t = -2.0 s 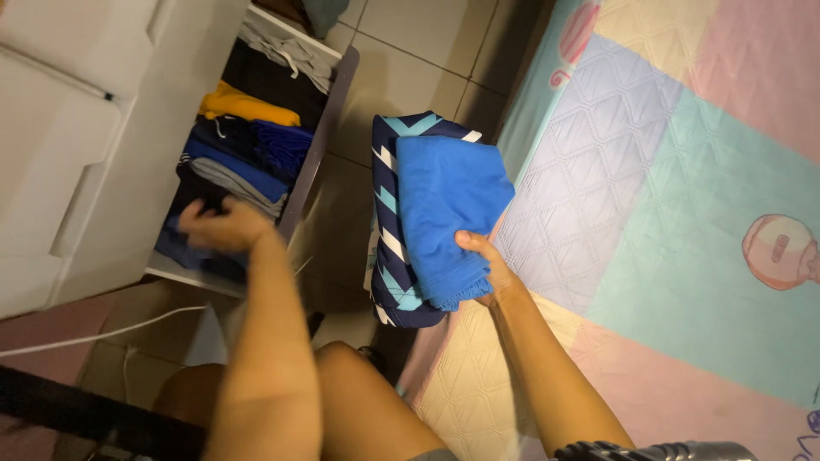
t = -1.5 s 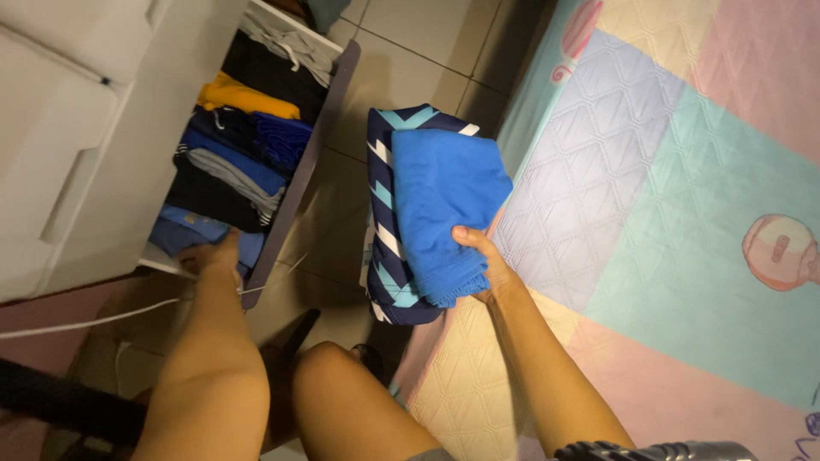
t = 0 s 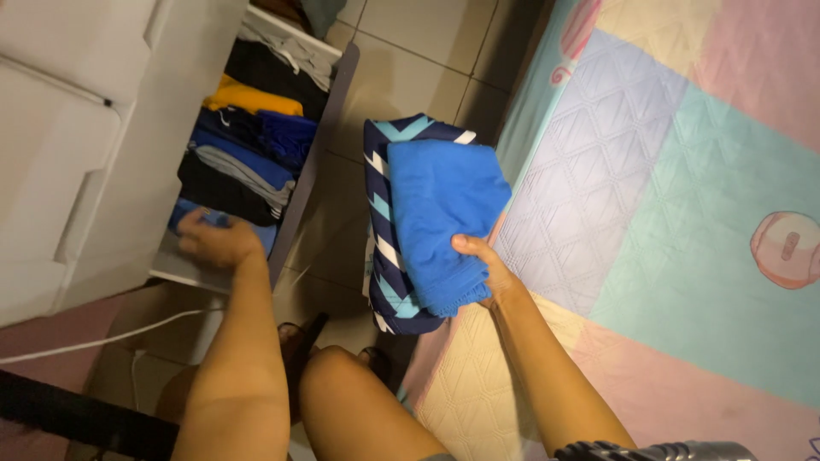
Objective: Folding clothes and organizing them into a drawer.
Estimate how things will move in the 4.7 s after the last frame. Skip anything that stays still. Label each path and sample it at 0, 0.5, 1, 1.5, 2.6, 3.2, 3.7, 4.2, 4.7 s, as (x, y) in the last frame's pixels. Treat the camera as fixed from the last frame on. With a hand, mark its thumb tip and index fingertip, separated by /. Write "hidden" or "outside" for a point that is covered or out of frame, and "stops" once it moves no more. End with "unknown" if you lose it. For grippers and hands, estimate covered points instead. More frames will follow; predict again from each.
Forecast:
stack of folded blue and patterned shorts: (432, 222) (425, 224) (429, 232) (433, 230) (436, 215) (434, 214) (430, 218) (420, 214) (404, 200)
folded slate-blue garment: (218, 223) (250, 221) (250, 221) (250, 221) hidden (190, 255) (186, 251) (204, 192) (206, 199)
folded light gray drawstring shorts: (288, 49) (288, 49) (282, 61) (278, 61) (244, 70) outside stops
left hand: (232, 220)/(198, 217) (259, 97)/(254, 40) (249, 94)/(271, 40) (246, 88)/(269, 58) (261, 140)/(269, 96) (238, 226)/(195, 271) (222, 236)/(169, 256) (231, 184)/(188, 190) (250, 214)/(209, 207)
right hand: (460, 237)/(433, 242) (455, 239)/(428, 250) (464, 243)/(433, 251) (467, 244)/(438, 248) (463, 229)/(437, 231) (461, 228)/(434, 235) (461, 234)/(434, 237) (454, 230)/(426, 236) (435, 209)/(411, 217)

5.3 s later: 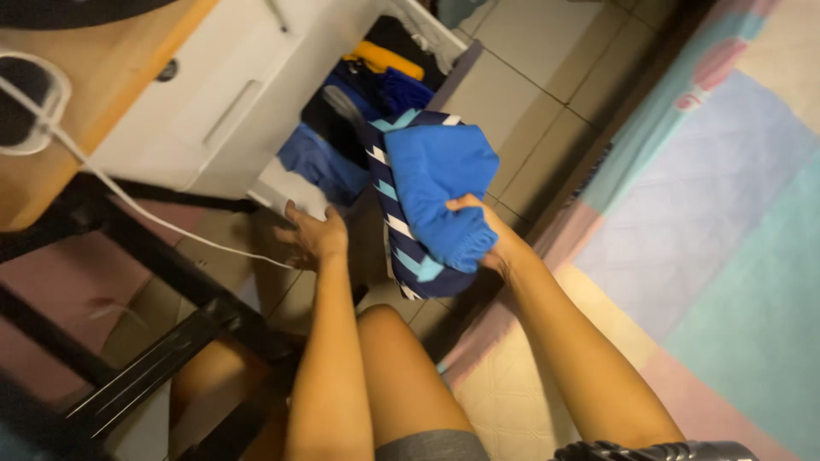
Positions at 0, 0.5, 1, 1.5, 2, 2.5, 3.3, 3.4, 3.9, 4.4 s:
stack of folded blue and patterned shorts: (432, 201) (354, 172) (310, 163) (289, 156) (284, 150) (269, 148) (284, 154) (276, 151) (285, 144) (270, 144)
left hand: (331, 207)/(285, 198) (305, 204)/(293, 203) (296, 189)/(279, 189) (288, 168)/(282, 173) (285, 175)/(289, 169) (287, 160)/(268, 156) (260, 163)/(283, 142) (261, 159)/(282, 141) (287, 154)/(299, 143) (272, 147)/(270, 145)
right hand: (453, 202)/(439, 211) (362, 160)/(354, 147) (314, 148)/(320, 125) (285, 144)/(305, 109) (274, 180)/(295, 106) (278, 146)/(270, 114) (288, 173)/(311, 115) (284, 173)/(301, 116) (307, 184)/(304, 124) (302, 185)/(297, 122)

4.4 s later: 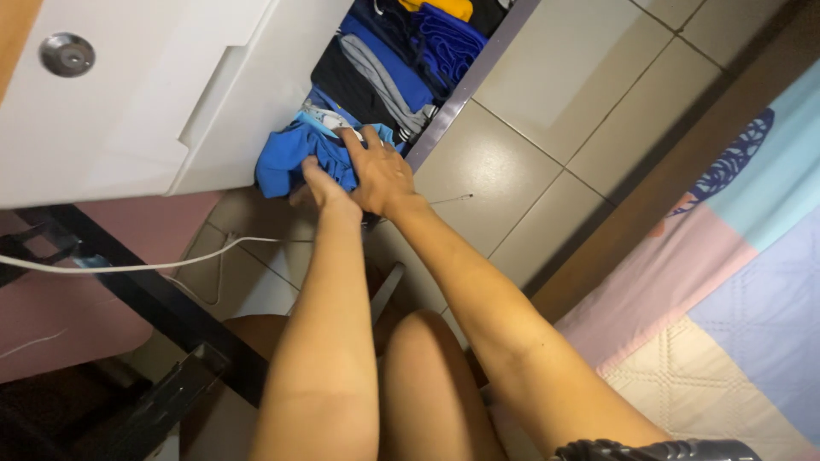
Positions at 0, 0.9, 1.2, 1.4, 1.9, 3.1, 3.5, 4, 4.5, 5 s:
stack of folded blue and patterned shorts: (314, 154) (326, 129) (322, 128) (329, 122) (333, 136) (311, 118) (303, 116) (294, 122) (291, 163) (335, 190)
plastic drawer with purple front: (404, 77) (404, 77) (404, 77) (404, 77) (404, 77) (404, 77) (404, 77) (404, 77) (404, 77) (398, 118)
left hand: (317, 155)/(316, 152) (284, 130)/(270, 150) (283, 133)/(296, 134) (308, 108)/(301, 125) (319, 141)/(274, 144) (307, 137)/(252, 147) (340, 150)/(240, 147) (305, 145)/(233, 144) (304, 177)/(249, 179) (378, 238)/(358, 213)
right hand: (349, 196)/(337, 128) (338, 177)/(308, 130) (335, 202)/(309, 140) (335, 200)/(312, 142) (366, 191)/(350, 134) (355, 185)/(356, 146) (347, 188)/(350, 149) (333, 201)/(340, 151) (381, 183)/(375, 139) (391, 192)/(423, 152)

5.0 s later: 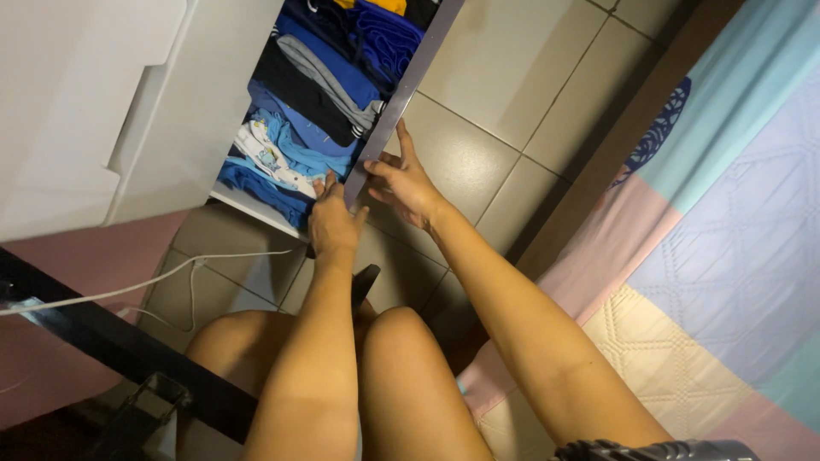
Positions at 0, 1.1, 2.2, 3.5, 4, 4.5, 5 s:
plastic drawer with purple front: (348, 96) (377, 115) (375, 125) (366, 108) (377, 97) (379, 90) (377, 89)
folded slate-blue garment: (297, 124) (281, 129) (291, 128) (293, 117) (306, 100) (295, 87) (293, 79)
left hand: (365, 210)/(343, 186) (333, 138)/(272, 138) (321, 109)/(290, 147) (215, 85)/(211, 84) (245, 57)/(217, 70) (321, 83)/(250, 82) (289, 68)/(231, 56)
right hand: (370, 165)/(403, 120) (364, 176)/(397, 123) (359, 180)/(396, 124) (358, 168)/(401, 106) (366, 158)/(412, 96) (370, 155)/(417, 93) (370, 154)/(417, 91)

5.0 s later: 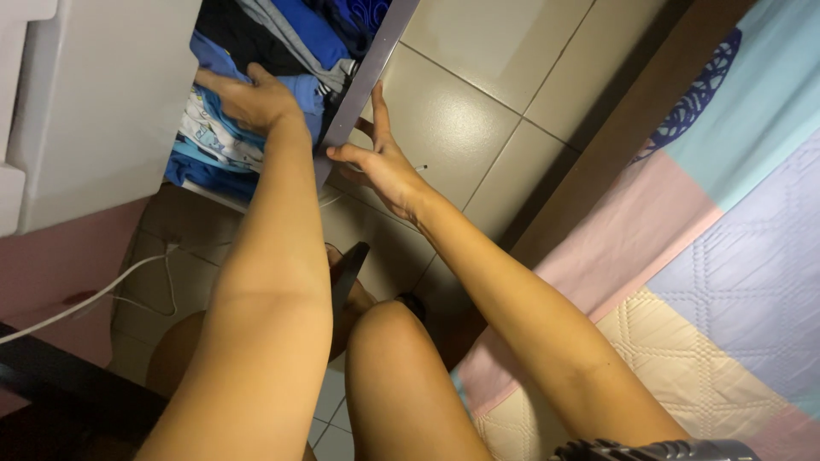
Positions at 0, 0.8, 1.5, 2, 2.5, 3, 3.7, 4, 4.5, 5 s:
plastic drawer with purple front: (311, 77) (303, 79) (282, 90) (252, 56) (274, 47) (273, 31) (236, 199) stops
folded slate-blue garment: (256, 83) (253, 89) (240, 92) hidden hidden hidden hidden hidden hidden hidden
left hand: (251, 72)/(187, 65) (315, 122)/(211, 69) (305, 122)/(275, 106) (265, 58)/(233, 49) (297, 113)/(307, 44) (315, 138)/(302, 62) (376, 193)/(377, 185) (419, 318)/(425, 295) outside outside
right hand: (332, 154)/(382, 81) (332, 158)/(372, 88) (330, 186)/(316, 80) (343, 166)/(329, 67) (348, 170)/(333, 81) (358, 169)/(337, 87) (437, 292)/(421, 240) (478, 429)/(465, 382) outside outside

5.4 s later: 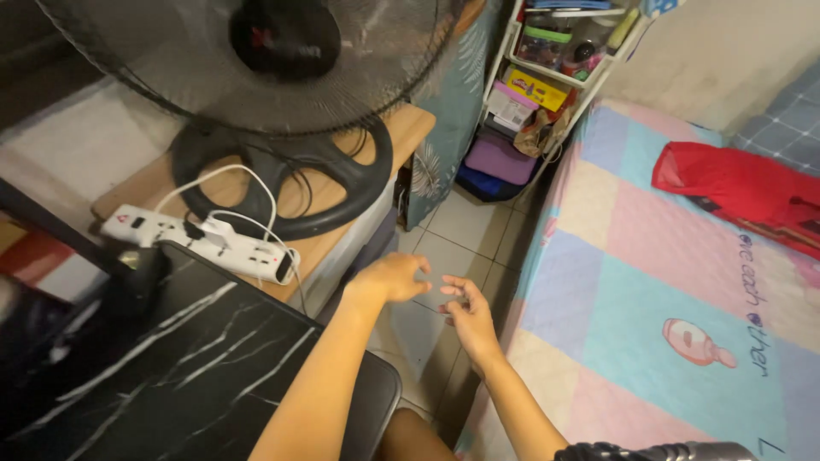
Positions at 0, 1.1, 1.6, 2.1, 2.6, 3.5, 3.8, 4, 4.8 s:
left hand: (427, 289)/(424, 270) (407, 460)/(423, 395) outside/(391, 392) outside/(396, 405) outside outside outside outside outside
right hand: (451, 306)/(445, 279) outside/(510, 422) outside outside outside unknown

